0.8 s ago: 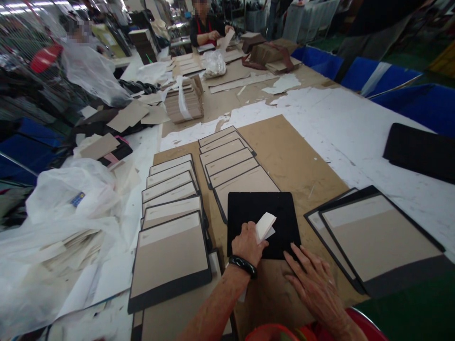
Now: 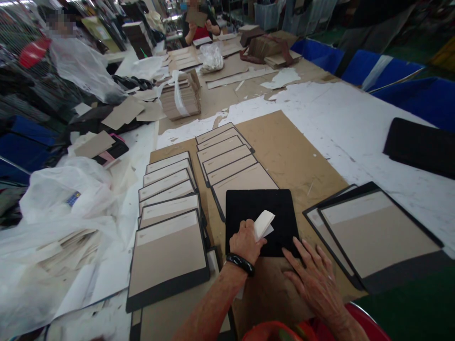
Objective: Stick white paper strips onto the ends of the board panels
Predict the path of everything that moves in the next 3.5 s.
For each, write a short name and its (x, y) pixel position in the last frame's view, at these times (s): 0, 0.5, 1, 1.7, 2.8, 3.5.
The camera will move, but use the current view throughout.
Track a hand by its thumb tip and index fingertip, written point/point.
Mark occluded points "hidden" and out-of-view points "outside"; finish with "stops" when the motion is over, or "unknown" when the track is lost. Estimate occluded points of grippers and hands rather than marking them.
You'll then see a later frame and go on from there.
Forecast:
bundle of white paper strips: (258, 233) (258, 233) (259, 232) (241, 234) (215, 262) (190, 266)
black-backed board panel: (262, 222) (261, 222) (262, 222) (263, 223) (267, 233) (279, 238)
left hand: (264, 241)/(254, 228) (264, 241)/(254, 229) (264, 241)/(254, 228) (245, 231)/(242, 227) (227, 242)/(219, 245) (205, 241)/(210, 250)
right hand: (290, 264)/(284, 246) (282, 263)/(278, 244) (281, 267)/(275, 248) (309, 255)/(305, 246) (314, 242)/(307, 233) (330, 235)/(323, 230)

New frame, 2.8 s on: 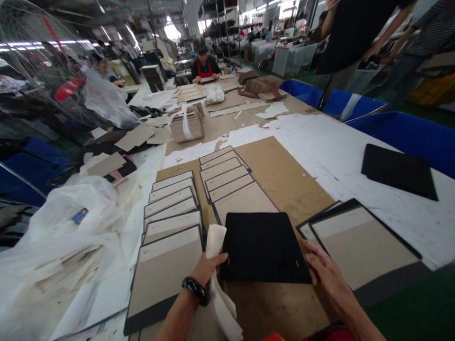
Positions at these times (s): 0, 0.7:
bundle of white paper strips: (217, 275) (197, 272)
black-backed board panel: (264, 246) (274, 246)
left hand: (229, 255)/(221, 259) (211, 249)/(214, 259)
right hand: (306, 254)/(301, 246) (314, 242)/(310, 239)

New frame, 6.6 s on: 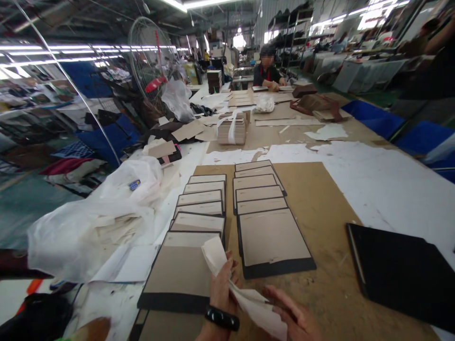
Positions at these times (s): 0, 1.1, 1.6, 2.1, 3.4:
bundle of white paper strips: (235, 286) (226, 258) (272, 261) (272, 251) (264, 240)
white paper strip: hidden (256, 256) (265, 228) (268, 220) (265, 215)
left hand: (235, 259)/(231, 254) (226, 231)/(223, 229) (259, 261)/(262, 262) (262, 246)/(267, 241) (255, 236)/(257, 224)
right hand: (275, 303)/(263, 290) (266, 257)/(267, 268) (279, 221)/(281, 227) (285, 217)/(287, 223) (286, 212)/(292, 217)

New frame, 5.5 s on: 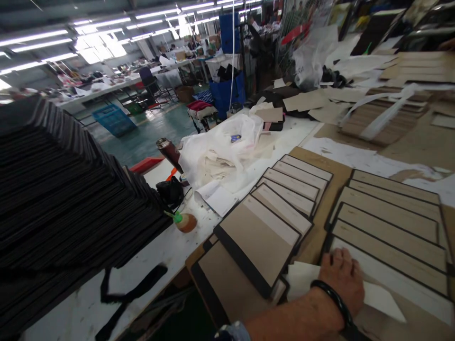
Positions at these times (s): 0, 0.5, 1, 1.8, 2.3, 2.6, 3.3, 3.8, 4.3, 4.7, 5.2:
bundle of white paper strips: (338, 292) (409, 308) (228, 224) (215, 226) (292, 251) (308, 259) (318, 282) (323, 302) (307, 276) (341, 305) (340, 296)
beige board panel with black border: (384, 301) (384, 301) (384, 301) (384, 301) (373, 301) (371, 302) (365, 324) outside stops
beige board panel with black border: (387, 256) (387, 256) (387, 256) (387, 256) (387, 256) (387, 256) (384, 270) (381, 282) stops
white paper strip: (387, 278) (393, 276) (393, 276) (393, 276) (393, 268) (393, 270) (393, 300) (393, 324) stops
white paper strip: hidden hidden hidden hidden hidden hidden hidden (356, 308) (376, 292) (382, 286) (383, 286)
left hand: (363, 282)/(357, 261) (404, 308)/(396, 283) (235, 211)/(241, 213) (221, 220)/(225, 219) (307, 249)/(301, 258) (332, 260)/(317, 257) (338, 280)/(336, 292) (349, 317)/(345, 326) (308, 285)/(307, 287) (350, 297)/(358, 286) (346, 290)/(359, 276)

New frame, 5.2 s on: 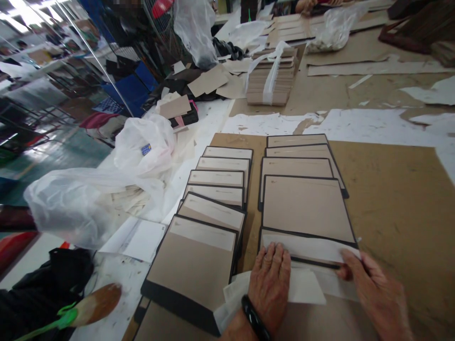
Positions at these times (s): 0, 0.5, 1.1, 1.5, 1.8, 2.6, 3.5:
bundle of white paper strips: (281, 289) (281, 285) (277, 279) (286, 275) (285, 278) (280, 276) (281, 275)
white paper strip: (309, 248) (309, 248) (300, 244) (303, 243) (308, 248) (303, 245) (303, 244)
left hand: (285, 276)/(291, 253) (282, 271)/(288, 252) (279, 267)/(288, 248) (287, 266)/(289, 247) stops
right hand: (345, 252)/(343, 265) (342, 254)/(343, 258) (343, 251)/(340, 255) (343, 248)/(349, 248) (343, 252)/(353, 254) (343, 250)/(352, 249) (355, 255)/(354, 247)

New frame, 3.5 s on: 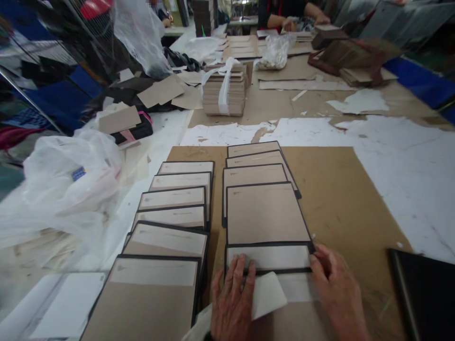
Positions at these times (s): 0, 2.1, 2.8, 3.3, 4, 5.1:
bundle of white paper strips: (249, 301) (251, 251) (244, 224) (247, 218) stops
left hand: (252, 288)/(255, 265) (238, 239)/(243, 237) (246, 213)/(245, 200) (241, 213)/(245, 199) (241, 212)/(245, 199) (232, 219)/(245, 198)
right hand: (311, 256)/(311, 247) (288, 192)/(287, 196) (290, 188)/(290, 193) (288, 188)/(288, 190) (287, 191)/(288, 190) (297, 201)/(291, 193)

